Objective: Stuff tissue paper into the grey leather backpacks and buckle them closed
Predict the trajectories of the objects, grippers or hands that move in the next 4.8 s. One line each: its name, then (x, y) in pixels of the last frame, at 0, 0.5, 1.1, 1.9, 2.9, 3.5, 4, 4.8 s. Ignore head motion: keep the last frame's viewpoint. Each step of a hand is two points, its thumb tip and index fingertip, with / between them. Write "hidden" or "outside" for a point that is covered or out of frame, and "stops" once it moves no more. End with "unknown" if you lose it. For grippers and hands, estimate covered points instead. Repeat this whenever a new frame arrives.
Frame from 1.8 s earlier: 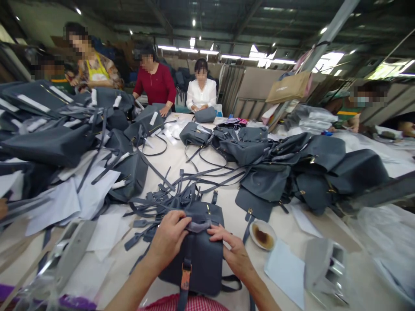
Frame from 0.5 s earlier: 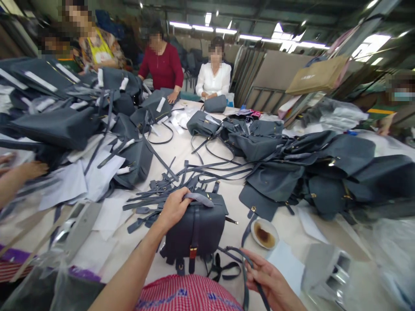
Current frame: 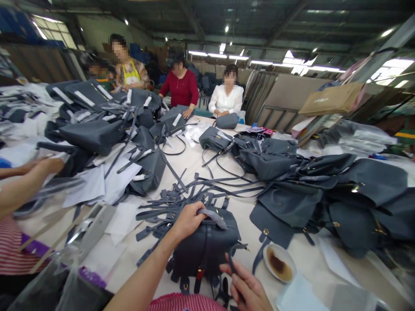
grey leather strap tag with gold buckle: (236, 281) (231, 276) (226, 271) (222, 250) (209, 239) (206, 242) (210, 235) (210, 236)
left hand: (205, 214)/(206, 218) (206, 214)/(205, 218) (206, 220)/(206, 219) (209, 213)/(217, 216) (206, 247)/(209, 244) (205, 255)/(204, 242) (211, 247)/(206, 240) (213, 246)/(206, 243)

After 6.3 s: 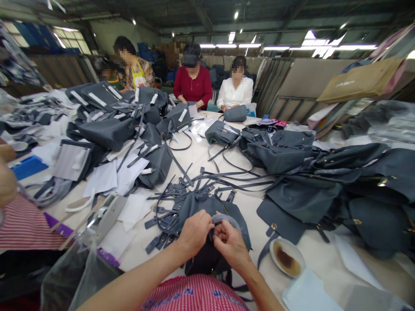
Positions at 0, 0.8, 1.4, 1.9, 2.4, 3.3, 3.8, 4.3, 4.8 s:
grey leather strap tag with gold buckle: (213, 232) (218, 257) (229, 258) (243, 258) (230, 279) (228, 296) (220, 307) outside (223, 273)
left hand: (211, 223)/(210, 229) (212, 241)/(214, 241) (222, 232)/(228, 232) (230, 234)/(245, 219) (229, 236)/(246, 229) (227, 241)/(231, 245) (217, 247)/(234, 242) (218, 247)/(225, 251) (231, 266)/(228, 270)
right hand: (214, 239)/(211, 228) (229, 278)/(219, 238) (236, 277)/(235, 229) (250, 283)/(238, 258) (227, 310)/(219, 281) outside outside outside (260, 300)/(251, 303)

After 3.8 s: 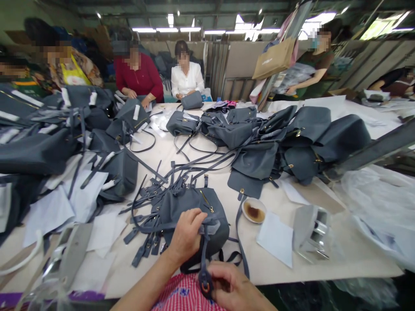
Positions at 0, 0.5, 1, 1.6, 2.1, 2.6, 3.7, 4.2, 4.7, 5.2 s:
grey leather strap tag with gold buckle: (205, 281) (205, 285) (202, 251) hidden hidden hidden (210, 247) (204, 262) (215, 266) (218, 278)
white tissue paper sheet: (276, 238) (276, 238) (276, 238) (276, 238) (276, 238) (269, 231) (277, 238) (224, 261) (215, 268) (218, 280)
left hand: (195, 231)/(207, 220) (194, 231)/(201, 232) (207, 242)/(207, 247) (217, 247)/(212, 246) (216, 239)/(213, 236) (215, 237)/(213, 233) (209, 228)/(207, 230) (211, 226)/(203, 232) (211, 233)/(207, 235) (194, 247)/(197, 254)
right hand: (211, 295)/(201, 296) (209, 305)/(196, 295) (238, 256)/(232, 261) (269, 224)/(268, 216) (256, 213)/(256, 208) (274, 228)/(273, 222) (277, 234)/(273, 222) (220, 247)/(217, 241) (217, 242)/(209, 244) (216, 267)/(208, 250)

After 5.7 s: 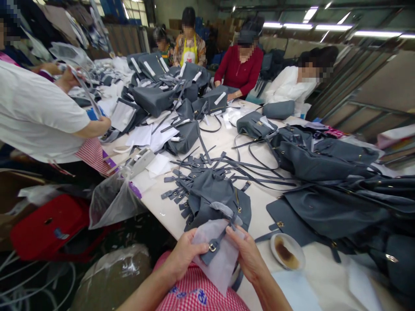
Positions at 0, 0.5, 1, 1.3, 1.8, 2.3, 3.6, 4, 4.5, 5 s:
grey leather strap tag with gold buckle: (212, 247) (208, 239) (210, 239) (210, 241) (212, 244) (249, 248) (241, 238) (246, 234) (242, 229) (235, 221)
white tissue paper sheet: (217, 253) (211, 247) (209, 246) (214, 248) (221, 248) (256, 248) (243, 241) (248, 235) (242, 229) (235, 221)
left hand: (212, 248)/(210, 238) (206, 240)/(207, 232) (198, 229)/(206, 231) (217, 232)/(218, 233) (228, 226)/(222, 229) (252, 228)/(250, 228) (236, 217)/(245, 211) (239, 220)/(241, 215) stops
right hand: (225, 230)/(221, 226) (219, 219)/(216, 217) (220, 220)/(218, 219) (220, 220)/(218, 220) (228, 218)/(224, 218) (245, 265)/(243, 262) (234, 260)/(231, 252) (240, 242)/(251, 228) (234, 231)/(243, 214) (235, 238)/(237, 216)

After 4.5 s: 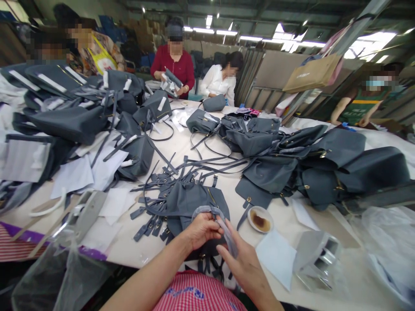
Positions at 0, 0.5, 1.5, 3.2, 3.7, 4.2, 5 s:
grey leather strap tag with gold buckle: (228, 237) (219, 231) (214, 251) (206, 236) (206, 238) (206, 238) (205, 242)
white tissue paper sheet: (228, 238) (220, 232) (214, 255) (205, 240) (205, 241) (206, 241) (204, 245)
left hand: (222, 230)/(221, 223) (222, 233)/(224, 225) (216, 231)/(212, 231) (212, 225)/(209, 225) (212, 225)/(210, 225) (212, 224)/(211, 224) (212, 227)/(211, 231)
right hand: (222, 243)/(224, 220) (225, 247)/(219, 224) (220, 233)/(219, 234) (329, 262)/(331, 264) (328, 268)/(327, 270) unknown

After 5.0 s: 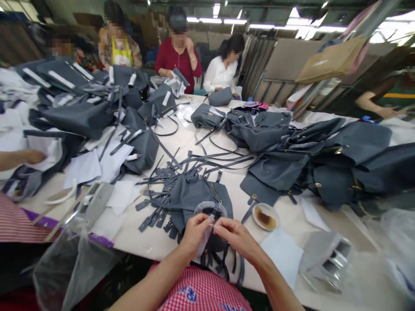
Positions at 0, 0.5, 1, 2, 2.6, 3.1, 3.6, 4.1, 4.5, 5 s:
grey leather strap tag with gold buckle: (206, 235) (205, 235) (202, 243) (205, 236) (204, 239) (206, 235) (206, 238) (205, 236) (206, 236) (201, 245)
white tissue paper sheet: (205, 238) (204, 237) (200, 250) (204, 238) (203, 240) (205, 236) (204, 238) (204, 235) (205, 236) (198, 251)
left hand: (214, 221)/(213, 225) (207, 224)/(209, 232) (204, 229)/(200, 230) (206, 232)/(199, 235) (206, 232)/(207, 230) (206, 232)/(208, 234) (206, 233)/(206, 235) stops
right hand: (215, 228)/(218, 239) (210, 224)/(214, 236) (205, 232)/(207, 233) (205, 232)/(203, 229) (206, 228)/(203, 230) (208, 235)/(207, 225) (209, 237)/(208, 228) (213, 237)/(217, 233) (209, 239)/(211, 240) (212, 240)/(206, 236)

